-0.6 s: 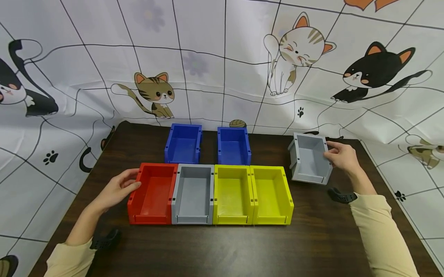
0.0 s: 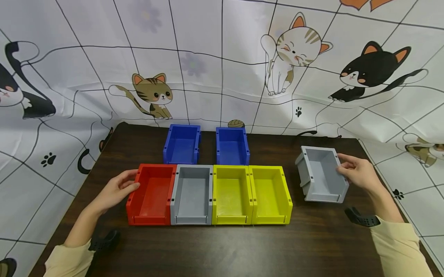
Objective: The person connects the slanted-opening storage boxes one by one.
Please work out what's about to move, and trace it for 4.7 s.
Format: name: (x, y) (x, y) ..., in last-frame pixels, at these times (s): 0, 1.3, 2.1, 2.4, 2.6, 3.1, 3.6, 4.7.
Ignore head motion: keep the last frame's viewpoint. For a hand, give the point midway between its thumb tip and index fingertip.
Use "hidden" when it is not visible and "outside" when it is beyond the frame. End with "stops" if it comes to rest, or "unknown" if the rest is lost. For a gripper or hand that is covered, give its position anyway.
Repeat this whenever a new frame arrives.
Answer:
gray storage bin: (323, 175) (313, 187) (313, 188) (314, 189) (314, 189) (314, 189) (313, 190) (306, 196)
right hand: (334, 160) (325, 171) (324, 172) (324, 172) (324, 173) (307, 171) (290, 179) (283, 186)

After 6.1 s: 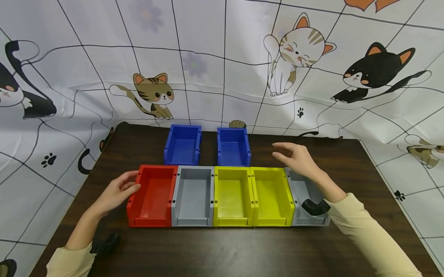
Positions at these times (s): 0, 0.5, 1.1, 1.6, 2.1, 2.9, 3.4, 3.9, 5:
blue storage bin: (234, 147) (234, 147) (234, 147) (234, 147) (233, 147) (257, 136) (286, 144) (313, 160) (342, 188)
connected row of red, gray and yellow bins: (212, 196) (212, 196) (212, 196) (209, 196) (206, 195) (199, 195) (195, 194) stops
left hand: (139, 178) (140, 178) (140, 178) (138, 176) (134, 176) (127, 175) (124, 175) stops
right hand: (270, 150) (255, 138) (242, 134) (241, 135) (242, 136) (268, 122) (295, 128) (322, 142) (351, 169)

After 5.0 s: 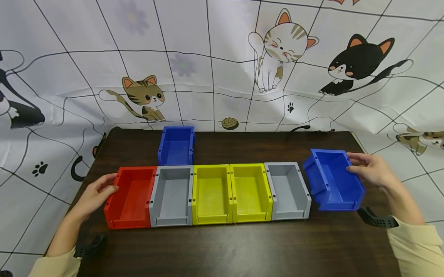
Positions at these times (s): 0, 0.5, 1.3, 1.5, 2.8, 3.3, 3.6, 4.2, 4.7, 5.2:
blue storage bin: (334, 180) (330, 182) (329, 184) (328, 184) (323, 191) stops
right hand: (342, 161) (335, 162) (322, 158) (308, 164) (298, 173) (295, 160) (288, 151) (264, 137) (241, 131) (218, 130)

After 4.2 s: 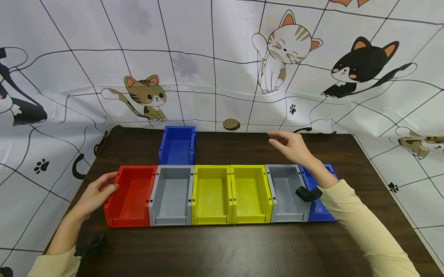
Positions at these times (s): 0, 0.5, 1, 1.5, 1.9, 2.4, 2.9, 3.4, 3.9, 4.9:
blue storage bin: (178, 145) (178, 145) (178, 145) (178, 145) (178, 145) (177, 145) (177, 145) (178, 145) (180, 145) (217, 131)
right hand: (266, 138) (243, 132) (220, 130) (199, 132) (192, 135) (189, 137) (187, 140) (188, 141) (190, 140) (229, 122)

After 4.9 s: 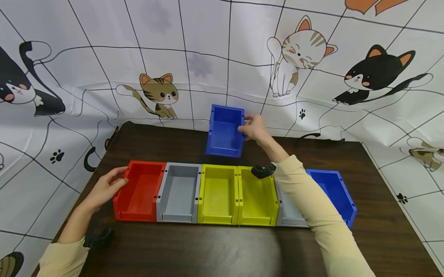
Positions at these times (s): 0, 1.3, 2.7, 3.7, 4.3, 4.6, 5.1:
blue storage bin: (226, 132) (316, 148) (381, 188) (376, 193) stops
right hand: (238, 124) (330, 140) (396, 175) (388, 180) (386, 182) (379, 172) (349, 171)

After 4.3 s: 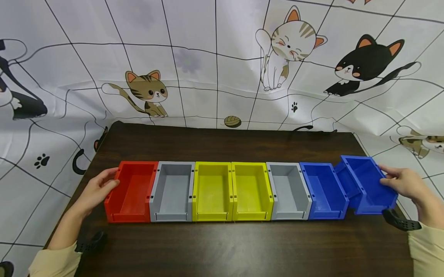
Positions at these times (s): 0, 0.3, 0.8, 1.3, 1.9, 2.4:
blue storage bin: (366, 185) (366, 185) (364, 185) (364, 187) (362, 188) (357, 191)
right hand: (377, 173) (370, 163) (341, 164) (338, 166) (334, 170) (329, 173)

